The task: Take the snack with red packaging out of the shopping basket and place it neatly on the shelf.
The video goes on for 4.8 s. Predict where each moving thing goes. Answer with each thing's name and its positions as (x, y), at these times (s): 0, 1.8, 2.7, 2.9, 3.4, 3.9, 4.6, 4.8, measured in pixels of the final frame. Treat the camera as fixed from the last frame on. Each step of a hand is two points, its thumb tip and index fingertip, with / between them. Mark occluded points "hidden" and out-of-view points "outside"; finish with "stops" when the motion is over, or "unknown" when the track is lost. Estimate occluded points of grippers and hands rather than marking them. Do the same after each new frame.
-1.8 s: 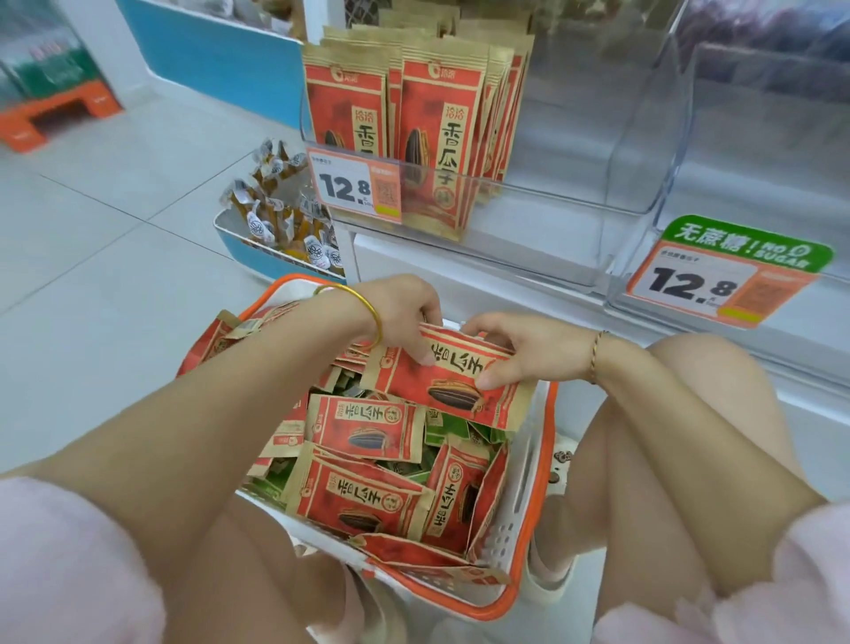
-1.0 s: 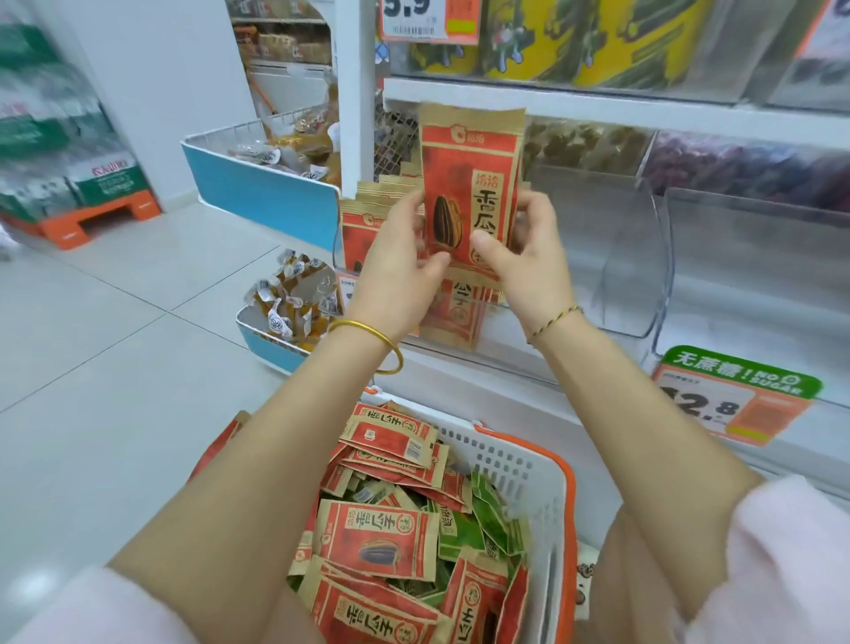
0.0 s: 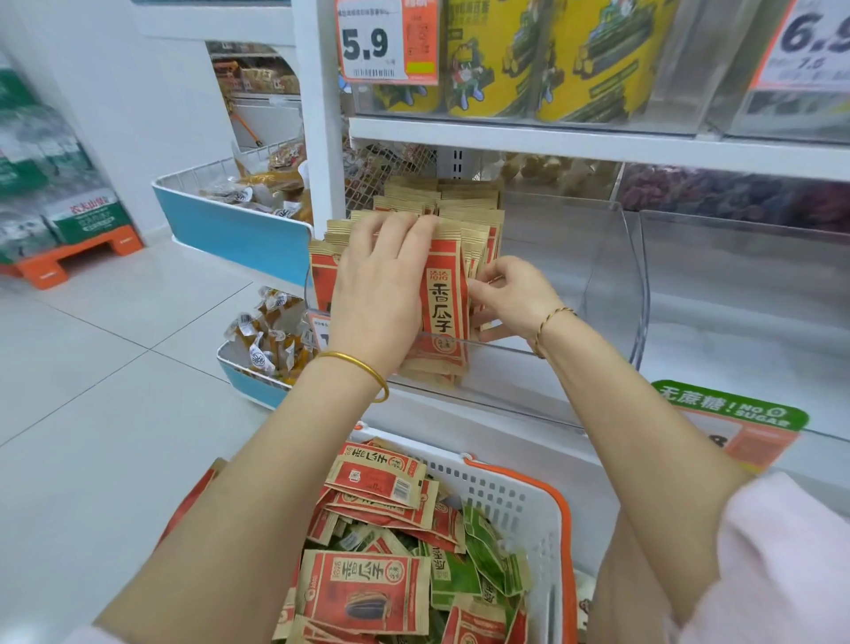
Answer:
red sunflower seed packet: (433, 305) (432, 316) (432, 316) (432, 316) (432, 316) (437, 336) (398, 303) (400, 304)
red sunflower seed packet: (475, 624) (475, 624) (500, 602) (480, 549) (441, 451) (521, 233) (463, 280) (459, 276)
left hand: (412, 263)/(426, 219) (411, 449)/(417, 423) (439, 609)/(432, 588) (439, 567)/(439, 529) (445, 421)/(438, 384) (437, 291)/(449, 262) (416, 264)/(413, 265) (425, 252)/(410, 260)
right hand: (462, 278)/(472, 285) (476, 496)/(457, 479) (482, 520)/(493, 520) (516, 472)/(528, 478) (446, 462)/(448, 412) (509, 277)/(534, 247) (455, 311)/(473, 280) (454, 309)/(474, 276)

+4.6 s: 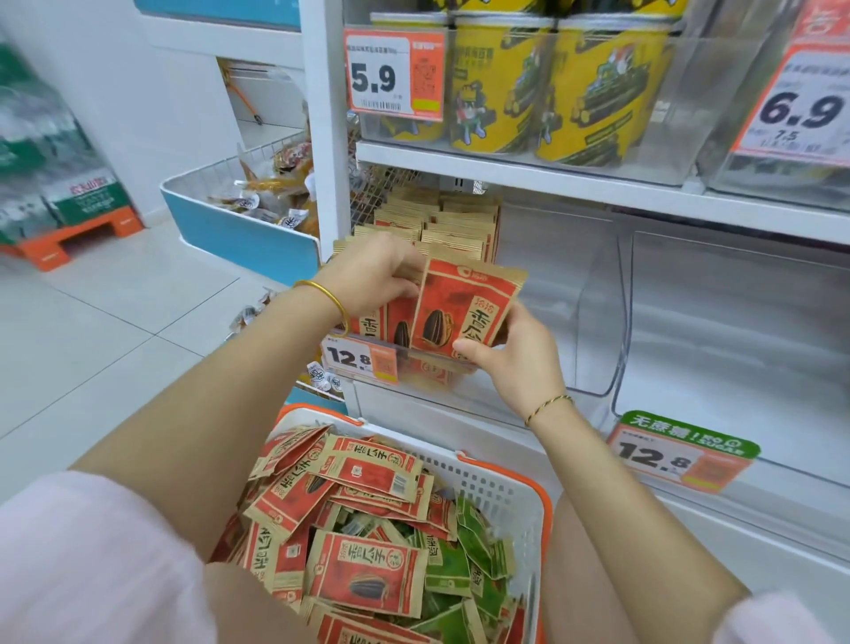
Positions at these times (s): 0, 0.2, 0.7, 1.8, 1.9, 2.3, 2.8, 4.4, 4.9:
red sunflower seed packet: (461, 312) (457, 307) (450, 316) (435, 330) (436, 340) (415, 335) (404, 335) (421, 312) (421, 312)
red sunflower seed packet: (368, 574) (368, 574) (368, 574) (368, 574) (368, 574) (368, 574) (368, 574) (393, 554) (540, 420)
left hand: (418, 289)/(414, 290) (426, 279)/(412, 289) (450, 262)/(424, 277) (417, 303)/(418, 282) (416, 308)/(419, 287) (394, 300)/(396, 276) (379, 292)/(385, 261) unknown
right hand: (452, 336)/(470, 307) (452, 334)/(471, 302) (442, 344)/(460, 316) (443, 328)/(461, 328) (440, 337)/(459, 336) (419, 340)/(452, 328) (448, 359)/(452, 340) (411, 553)/(414, 541) (545, 412)/(536, 398)

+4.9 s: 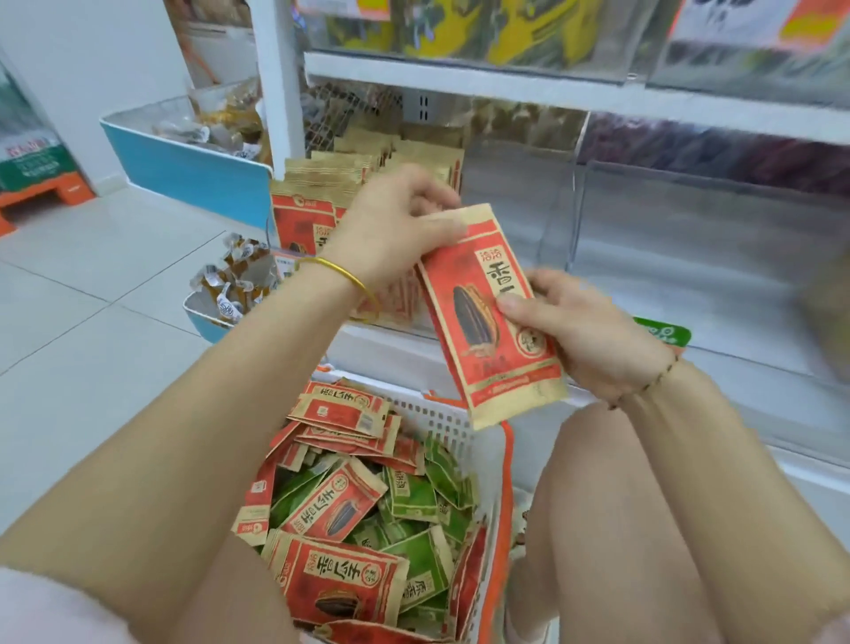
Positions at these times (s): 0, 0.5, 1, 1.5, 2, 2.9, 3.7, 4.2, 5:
red sunflower seed packet: (489, 312) (495, 175) (489, 177) (479, 184) (479, 184) (479, 184) (479, 184) hidden hidden
red sunflower seed packet: (340, 409) (340, 409) (340, 409) (340, 409) (343, 406) (379, 427) (508, 197) (485, 184) (474, 202)
left hand: (461, 220)/(455, 202) (440, 225)/(435, 197) (437, 227)/(435, 206) (393, 276)/(401, 265) (336, 439)/(335, 403) (379, 402)/(378, 385) (441, 207)/(440, 168) (436, 231)/(432, 211) (358, 390)/(366, 382)
right hand: (490, 297)/(484, 291) (508, 181)/(540, 166) (490, 196)/(497, 192) (480, 241)/(486, 193) (400, 437)/(388, 422) (421, 407)/(422, 398) (516, 186)/(524, 180) (481, 190)/(500, 183) (425, 386)/(411, 364)

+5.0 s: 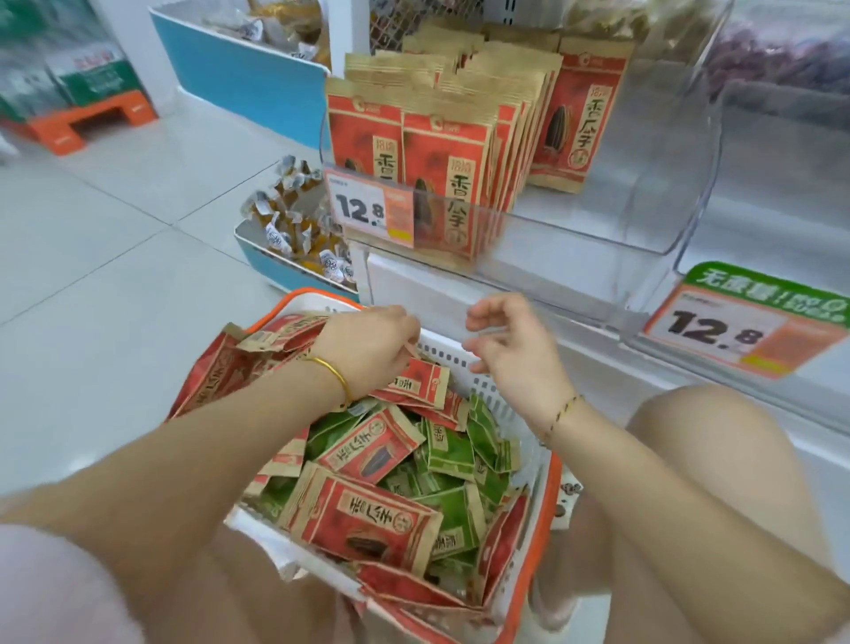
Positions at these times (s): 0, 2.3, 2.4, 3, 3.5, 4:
red sunflower seed packet: (409, 381) hidden (581, 131) (568, 137) stops
left hand: (406, 336)/(414, 328) (493, 172)/(512, 130) (495, 174)/(513, 131) (419, 322)/(421, 318) (385, 421)/(391, 394) (405, 393)/(414, 391)

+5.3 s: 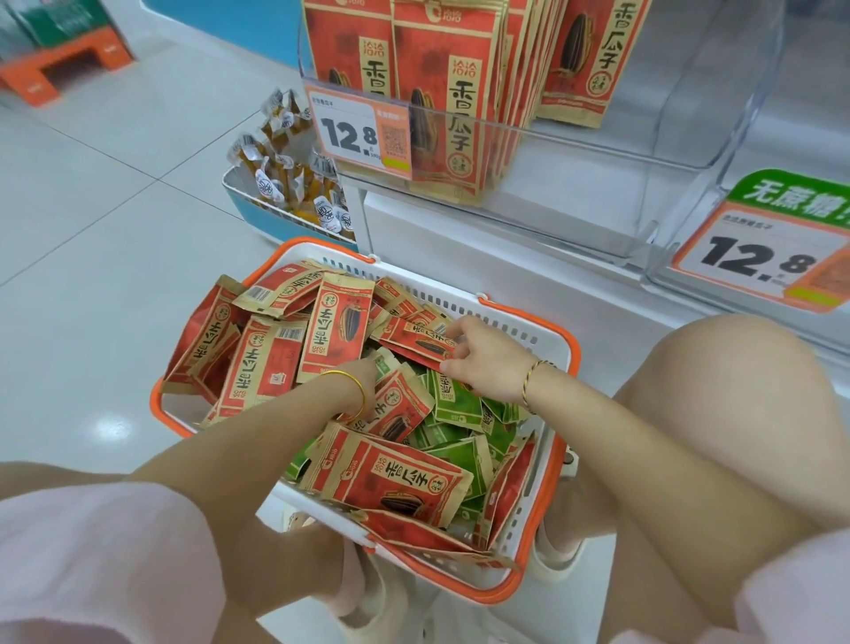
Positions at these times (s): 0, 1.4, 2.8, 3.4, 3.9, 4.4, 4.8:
red sunflower seed packet: (394, 405) (629, 8) (591, 22) stops
red sunflower seed packet: (336, 325) (336, 325) (336, 325) (342, 310) (426, 368) (609, 210) (656, 30)
left hand: (370, 417)/(368, 385) (538, 20)/outside (432, 170)/(441, 162) (378, 348)/(320, 314) (357, 391)/(347, 349) (524, 150)/outside (536, 40)/outside
right hand: (436, 358)/(442, 322) (648, 8)/(645, 7) (528, 167)/(506, 104) (410, 356)/(410, 341) (418, 327)/(415, 297) (595, 185)/(574, 225) (665, 24)/(644, 49)

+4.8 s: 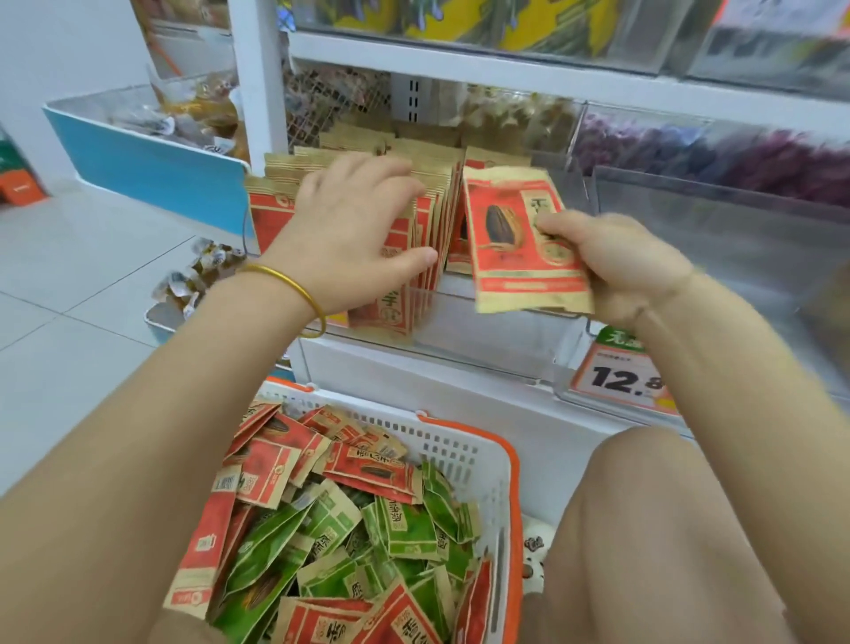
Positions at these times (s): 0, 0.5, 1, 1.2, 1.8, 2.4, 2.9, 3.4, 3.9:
red sunflower seed packet: (522, 239) (486, 221) (482, 220) (484, 233) (484, 233) (484, 233) hidden hidden hidden
red sunflower seed packet: (396, 619) (396, 619) (396, 619) (396, 619) outside (445, 478) (501, 243) (482, 213) (479, 224)
left hand: (442, 247)/(425, 177) (417, 274)/(438, 188) (404, 262)/(426, 210) (397, 307)/(398, 296) (396, 602)/(378, 589) (429, 355)/(420, 361) (419, 218)/(421, 195) (413, 242)/(430, 185) (408, 249)/(429, 192)
right hand: (528, 228)/(517, 243) (528, 211)/(533, 225) (507, 227)/(524, 218) (462, 310)/(464, 283) (406, 481)/(393, 469) (444, 472)/(427, 434) (509, 240)/(498, 241) (503, 225)/(520, 207) (510, 240)/(531, 236)

